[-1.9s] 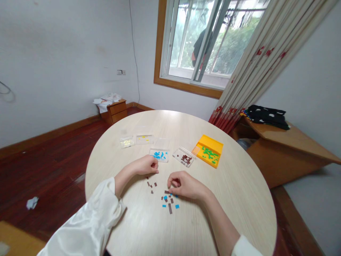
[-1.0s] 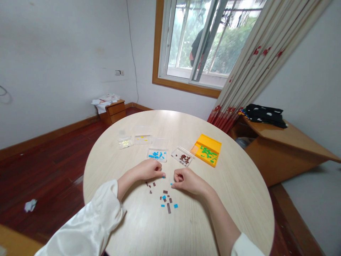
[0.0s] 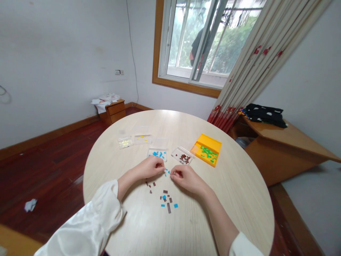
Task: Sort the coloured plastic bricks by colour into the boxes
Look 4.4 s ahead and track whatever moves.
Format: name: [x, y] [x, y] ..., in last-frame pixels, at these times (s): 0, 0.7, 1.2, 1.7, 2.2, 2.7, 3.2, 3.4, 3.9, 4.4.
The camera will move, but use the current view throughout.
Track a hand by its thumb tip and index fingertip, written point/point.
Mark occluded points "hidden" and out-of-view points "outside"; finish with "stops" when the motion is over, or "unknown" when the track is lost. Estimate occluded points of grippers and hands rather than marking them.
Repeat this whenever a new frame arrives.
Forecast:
bunch of tiny brown bricks: [150, 186] [150, 186] [150, 186] [148, 184] [147, 181] [156, 181] [165, 181] stops
left hand: [164, 169]/[162, 173] [162, 161]/[159, 165] [161, 156]/[159, 160] [160, 156]/[159, 160] [160, 155]/[159, 159] [159, 155]/[158, 158] [161, 161]/[160, 165] [161, 167]/[162, 169] [160, 170]/[160, 172] [161, 169]/[160, 172]
right hand: [173, 177]/[170, 180] [171, 178]/[161, 177] [164, 184]/[152, 182] [161, 189]/[150, 190] [158, 187]/[147, 185] [157, 186]/[145, 180] [175, 184]/[167, 188] [175, 192]/[168, 194] [170, 186]/[170, 189] [167, 181]/[168, 182]

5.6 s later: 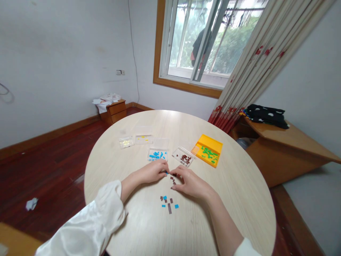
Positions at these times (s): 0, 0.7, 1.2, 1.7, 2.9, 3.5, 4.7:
left hand: [167, 174]/[170, 176] [164, 172]/[167, 175] [162, 172]/[165, 175] [161, 171]/[165, 174] [164, 168]/[165, 170] stops
right hand: [173, 187]/[169, 175] [173, 182]/[170, 181] [176, 178]/[171, 180] [178, 178]/[171, 177] [178, 173]/[173, 175] [178, 174]/[174, 177] [192, 156]/[189, 147]

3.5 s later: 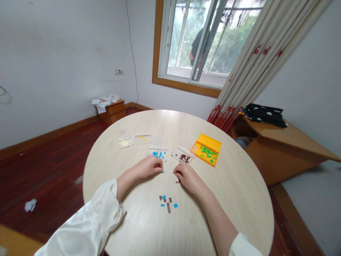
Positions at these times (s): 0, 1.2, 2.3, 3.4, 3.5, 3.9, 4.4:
left hand: [162, 170]/[162, 171] [163, 169]/[162, 170] [156, 153]/[158, 148] [162, 167]/[163, 171] [162, 167]/[162, 171] [162, 167]/[162, 171] [163, 173]/[166, 169]
right hand: [176, 173]/[173, 176] [191, 156]/[188, 147] [180, 182]/[175, 183] [189, 156]/[187, 156] [190, 155]/[188, 154] [181, 165]/[178, 164] [168, 205]/[174, 194]

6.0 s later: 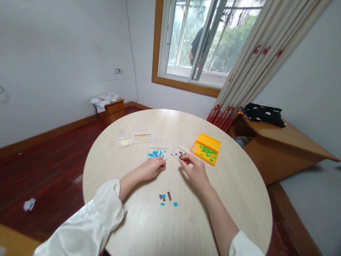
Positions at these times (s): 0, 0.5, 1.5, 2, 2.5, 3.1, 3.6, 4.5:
long brown brick: [169, 196] [169, 196] [172, 183] hidden hidden hidden hidden hidden
square blue brick: [175, 204] [175, 204] [175, 204] [175, 204] [175, 204] [172, 195] hidden hidden
left hand: [163, 167]/[164, 171] [161, 163]/[163, 166] [154, 151]/[156, 153] [152, 150]/[157, 145] [161, 158]/[162, 159] [166, 188]/[163, 183] stops
right hand: [181, 161]/[180, 162] [191, 155]/[188, 151] [175, 184]/[176, 187] [193, 154]/[196, 145] [181, 166]/[178, 166] [173, 200]/[176, 196] [170, 196]/[174, 194] [173, 192]/[169, 195]

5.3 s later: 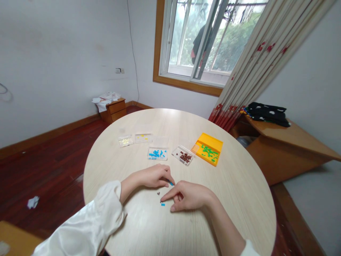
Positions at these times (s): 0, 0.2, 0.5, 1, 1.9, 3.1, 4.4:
chunky blue brick: [171, 184] [169, 182] [168, 176] hidden hidden hidden hidden
bunch of small brown bricks: [160, 197] [160, 197] [159, 199] [160, 197] [173, 193] [175, 184] hidden
left hand: [169, 186]/[174, 187] [167, 183]/[170, 185] [165, 179]/[166, 180] [166, 177]/[170, 178] [162, 173]/[166, 175] [158, 155]/[160, 153] [161, 200]/[161, 204]
right hand: [173, 211]/[162, 202] [174, 198]/[167, 200] [165, 203]/[155, 202] [163, 198]/[154, 196] [173, 199]/[164, 195] [179, 185]/[172, 186] [194, 153]/[193, 152]

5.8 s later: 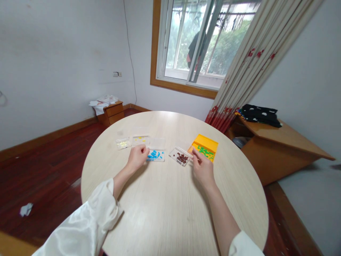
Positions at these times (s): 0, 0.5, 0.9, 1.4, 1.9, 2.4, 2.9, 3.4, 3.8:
left hand: [147, 149]/[144, 154] [156, 159]/[150, 135] [156, 162]/[157, 141] [159, 164]/[161, 154] [158, 161]/[161, 154] [161, 154]/[161, 152] [146, 139]/[143, 117] [142, 142]/[143, 135] [144, 143]/[144, 138]
right hand: [192, 154]/[191, 148] [182, 160]/[195, 143] [182, 160]/[181, 148] [182, 161]/[177, 154] [183, 164]/[178, 155] [178, 162]/[179, 153] stops

